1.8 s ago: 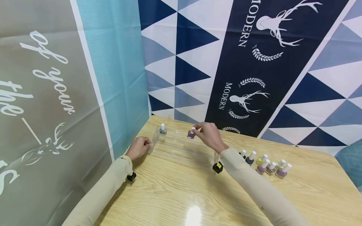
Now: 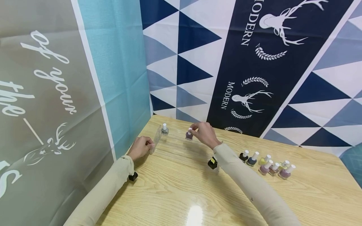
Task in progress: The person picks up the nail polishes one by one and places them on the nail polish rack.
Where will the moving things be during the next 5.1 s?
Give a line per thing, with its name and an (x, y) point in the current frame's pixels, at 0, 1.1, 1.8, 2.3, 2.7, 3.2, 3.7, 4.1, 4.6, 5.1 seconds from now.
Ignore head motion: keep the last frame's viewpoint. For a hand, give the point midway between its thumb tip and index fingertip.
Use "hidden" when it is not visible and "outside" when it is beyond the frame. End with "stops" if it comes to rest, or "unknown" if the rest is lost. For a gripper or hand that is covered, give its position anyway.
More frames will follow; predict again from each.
right hand: (195, 130) (233, 135) (258, 147) (272, 158) (275, 163) (276, 162) (276, 163) (276, 162) (275, 160) (274, 159)

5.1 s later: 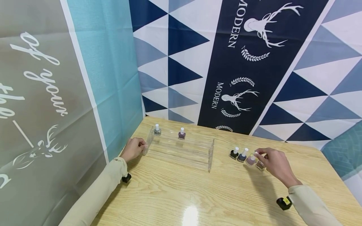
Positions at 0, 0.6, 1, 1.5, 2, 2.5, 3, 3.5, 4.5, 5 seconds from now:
lilac nail polish bottle: (252, 159) (249, 157) (246, 155) (244, 154) (241, 150) (237, 148) (232, 143) (226, 140) (217, 137) (214, 136)
right hand: (261, 154) (260, 152) (258, 150) (255, 147) (252, 145) (248, 141) (242, 137) (235, 135) (227, 131) (222, 129)

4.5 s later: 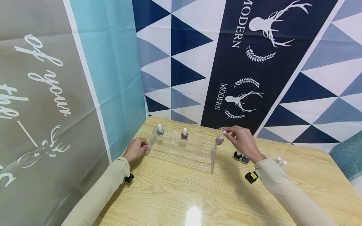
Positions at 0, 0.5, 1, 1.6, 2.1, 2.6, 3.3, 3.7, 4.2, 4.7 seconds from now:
lilac nail polish bottle: (220, 139) (216, 137) (211, 138) (208, 139) stops
right hand: (230, 133) (225, 131) (220, 132) (216, 133) (215, 134) (214, 135) (214, 135) (219, 135) (239, 139) (259, 147)

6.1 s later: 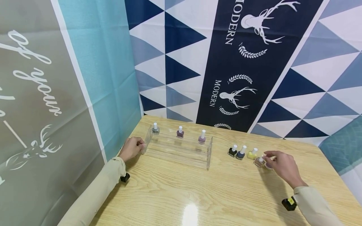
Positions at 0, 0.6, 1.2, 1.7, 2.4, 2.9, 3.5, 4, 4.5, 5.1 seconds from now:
beige-pink nail polish bottle: (260, 161) (260, 161) (260, 161) (260, 161) (261, 160) (258, 159) (254, 158) (252, 157) (250, 157) (246, 155)
right hand: (270, 156) (269, 156) (268, 157) (269, 158) (269, 157) (267, 156) (264, 155) (262, 154) (259, 153) (255, 151)

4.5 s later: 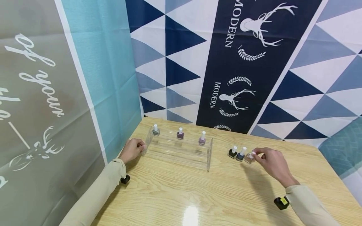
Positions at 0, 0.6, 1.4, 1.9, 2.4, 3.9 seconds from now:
beige-pink nail polish bottle: (249, 158) (246, 155) (239, 154) (235, 153) (232, 152) (220, 147)
right hand: (259, 155) (255, 152) (248, 149) (244, 148) (241, 147) (229, 143)

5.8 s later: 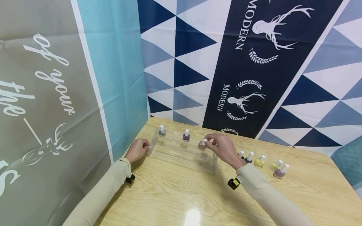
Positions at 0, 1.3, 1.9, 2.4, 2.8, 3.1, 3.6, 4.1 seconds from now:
beige-pink nail polish bottle: (203, 145) (188, 142) (179, 142) (174, 141) (171, 141) (169, 140) (166, 140) (162, 139)
right hand: (210, 142) (195, 139) (186, 138) (181, 137) (177, 137) (175, 137) (172, 136) (168, 136)

